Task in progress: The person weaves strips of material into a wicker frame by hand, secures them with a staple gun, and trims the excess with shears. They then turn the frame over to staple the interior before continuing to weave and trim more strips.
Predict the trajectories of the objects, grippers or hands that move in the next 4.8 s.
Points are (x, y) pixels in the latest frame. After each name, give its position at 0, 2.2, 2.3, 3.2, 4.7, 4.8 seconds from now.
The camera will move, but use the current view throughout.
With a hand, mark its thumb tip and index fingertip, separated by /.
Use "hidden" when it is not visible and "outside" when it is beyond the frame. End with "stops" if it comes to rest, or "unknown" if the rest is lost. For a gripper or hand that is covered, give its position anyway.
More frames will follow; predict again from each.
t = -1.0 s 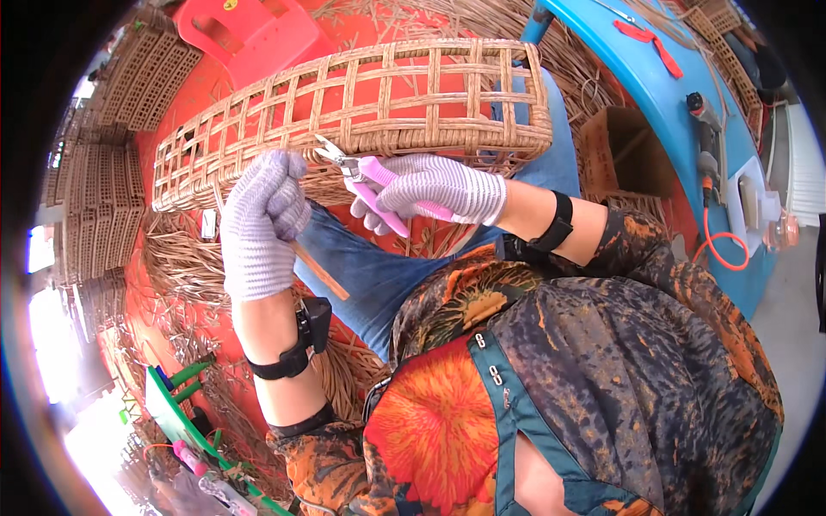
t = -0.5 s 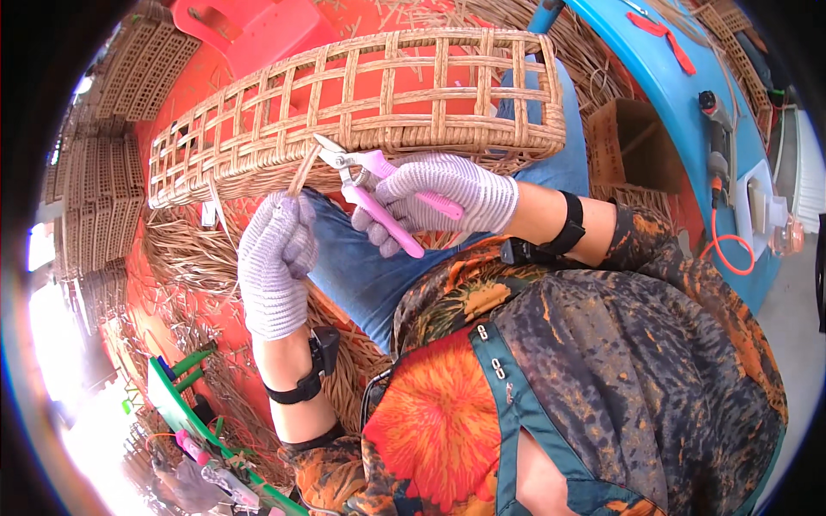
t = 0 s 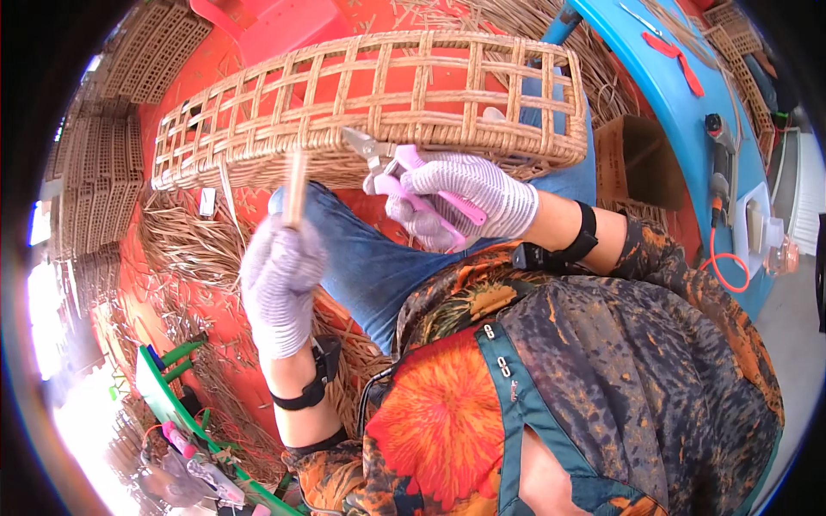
pink-handled shears: (403, 178) (342, 188) (392, 120) (685, 98) stops
short wicker strip offcut: (296, 193) (218, 286) (228, 284) hidden hidden hidden
left hand: (272, 222)/(292, 231) (221, 291)/(220, 292) (227, 294)/(224, 296) (257, 152)/(239, 115) (331, 122)/(337, 92) (332, 121)/(338, 91)
right hand: (403, 182)/(375, 196) (354, 189)/(329, 173) (404, 155)/(368, 116) (509, 41)/(508, 17) (487, 114)/(495, 78) (490, 115)/(495, 79)

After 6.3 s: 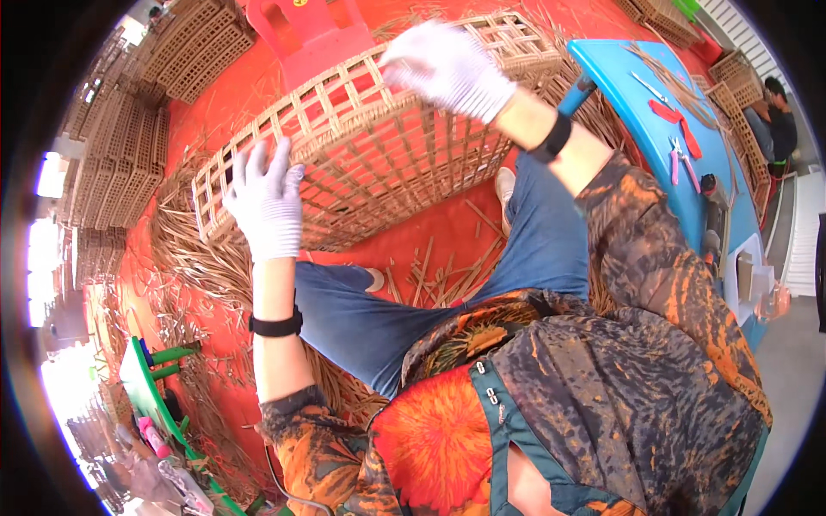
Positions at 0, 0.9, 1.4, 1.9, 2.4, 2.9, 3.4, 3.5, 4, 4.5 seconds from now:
woven wicker frame: (381, 139) (353, 153) (358, 135) (350, 141) (353, 139) (365, 150) (369, 152) (372, 149) (372, 153) (371, 156)
left hand: (302, 171)/(282, 142) (336, 146)/(322, 131) (273, 184)/(266, 161) (242, 216)/(229, 195) (245, 225)/(234, 209) (230, 160)/(225, 141) (244, 159)/(246, 140) (245, 154)/(249, 137) (263, 147)/(261, 132) (263, 142)/(263, 135)
right hand: (388, 82)/(391, 65) (367, 126)/(362, 104) (283, 172)/(276, 153) (268, 189)/(256, 172) (259, 216)/(250, 199) (330, 89)/(347, 73) (305, 114)/(317, 104) (303, 113)/(316, 99) (284, 130)/(293, 109) (284, 124)/(295, 114)

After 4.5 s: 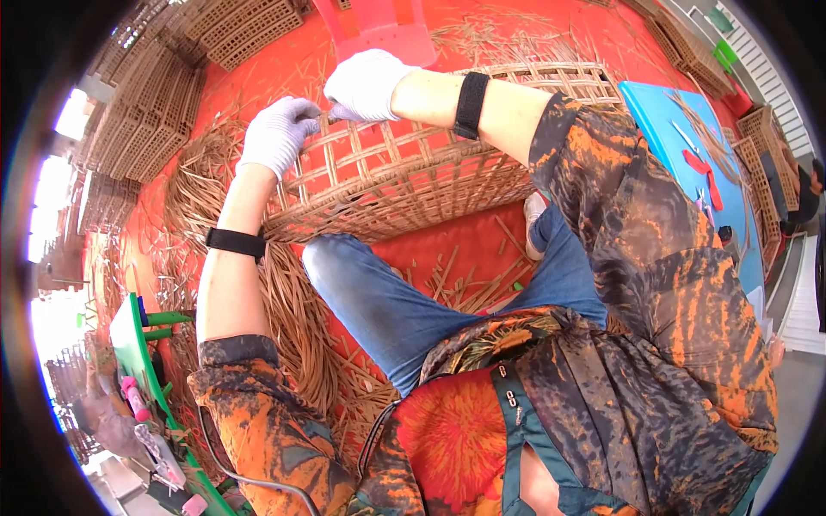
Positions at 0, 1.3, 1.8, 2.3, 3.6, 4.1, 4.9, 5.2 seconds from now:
woven wicker frame: (426, 157) (433, 154) (452, 152) (445, 154) (441, 153) (425, 155) stops
left hand: (315, 123)/(315, 116) (381, 96)/(378, 91) (418, 84)/(418, 75) (411, 90)/(421, 75) (373, 90)/(376, 87) (316, 120)/(330, 111) (338, 121)/(333, 108) (326, 121)/(324, 114)
right hand: (341, 109)/(352, 103) (442, 80)/(451, 79) (513, 73)/(515, 61) (504, 68)/(509, 65) (522, 84)/(518, 57) (540, 87)/(537, 60) (554, 86)/(549, 62) (551, 85)/(545, 61)

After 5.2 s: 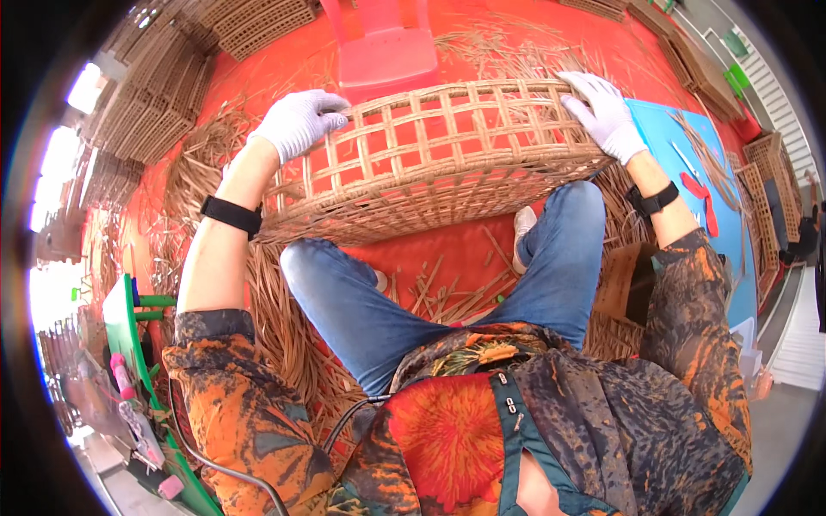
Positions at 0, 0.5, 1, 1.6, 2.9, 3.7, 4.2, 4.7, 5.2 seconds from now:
woven wicker frame: (436, 161) (405, 165) (410, 165) (432, 167) (470, 160) (473, 159) (454, 179) stops
gray pneumatic staple gun: (731, 283) (731, 283) (731, 283) (731, 283) (731, 283) (711, 303) (777, 261) (632, 144) (603, 137)
left hand: (337, 117)/(336, 110) (241, 162)/(254, 140) (245, 158)/(254, 141) (343, 118)/(350, 106) (428, 158)/(438, 132) (433, 157)/(435, 134) (468, 175)/(471, 143) (473, 173)/(484, 145) (473, 176)/(484, 150)
right hand: (567, 99)/(563, 75) (573, 100)/(571, 76) (573, 99)/(569, 75) (569, 101)/(570, 75) (498, 147)/(500, 136) (701, 309)/(717, 307) (766, 261)/(767, 257) (624, 185)/(623, 148) (612, 178)/(609, 147)

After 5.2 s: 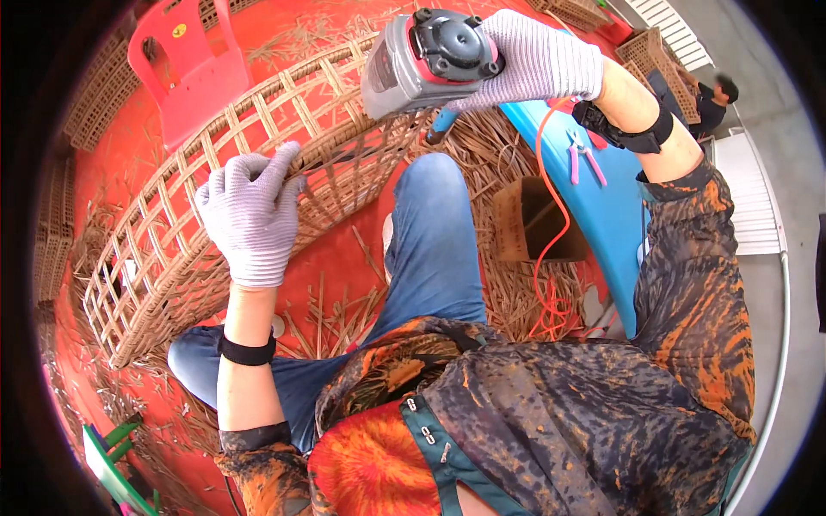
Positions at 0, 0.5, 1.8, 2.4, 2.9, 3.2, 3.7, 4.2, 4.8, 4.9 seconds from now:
gray pneumatic staple gun: (432, 64) (419, 53) (418, 60) (406, 9) (163, 15) hidden (124, 63) (152, 92) (127, 95) (151, 77)
left hand: (293, 181)/(291, 145) (293, 182)/(290, 146) (296, 196)/(294, 162) (271, 181)/(268, 145) (193, 150)/(186, 125) (206, 174)/(197, 137) (205, 183)/(202, 137) (212, 189)/(207, 138) (184, 182)/(180, 151) (178, 186)/(176, 156)
right hand: (461, 112)/(447, 75) (463, 100)/(436, 77) (471, 100)/(423, 76) (452, 73)/(432, 45) (324, 42)/(316, 21) (326, 21)/(319, 8) (308, 49)/(300, 37) (320, 48)/(329, 49) (324, 53)/(335, 40) (334, 55)/(339, 39)

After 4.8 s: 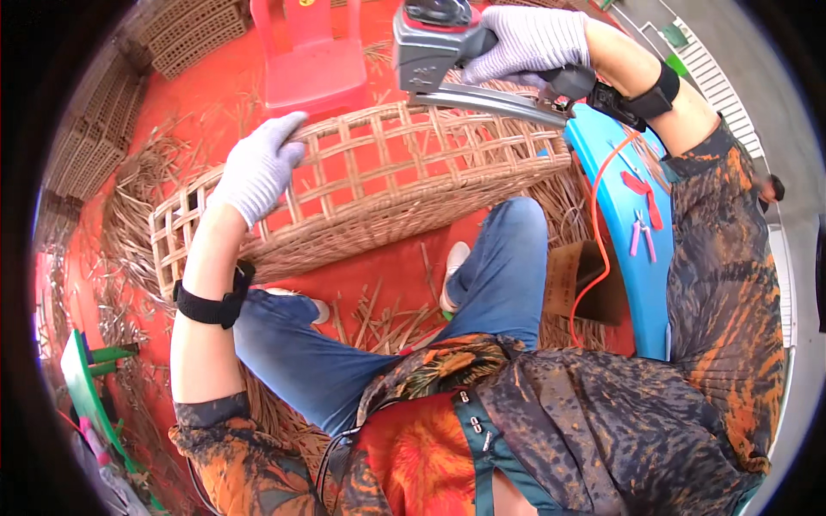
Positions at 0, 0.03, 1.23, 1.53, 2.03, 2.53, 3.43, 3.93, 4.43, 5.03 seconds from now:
woven wicker frame: (361, 191) (362, 188) (363, 195) (361, 199) (362, 200) (360, 197) (332, 217) (330, 227) (336, 227) (343, 208)
gray pneumatic staple gun: (454, 58) (458, 57) (323, 88) (316, 98) (317, 106) (388, 99) (349, 168) (315, 186) (323, 176) (326, 164)
left hand: (293, 147)/(295, 118) (285, 149)/(289, 122) (277, 144)/(276, 138) (286, 150)/(281, 143) (287, 154)/(280, 145) (296, 195)/(291, 168) (258, 206)/(271, 193) (264, 213)/(272, 205) (273, 212)/(282, 207) (271, 194)/(288, 185)
right hand: (466, 85)/(470, 76) (471, 88)/(471, 75) (342, 111)/(330, 93) (347, 115)/(338, 105) (337, 125)/(340, 111) (396, 104)/(404, 95) (377, 207)/(362, 180) (337, 212)/(329, 193) (341, 199)/(333, 181) (342, 197)/(351, 175)

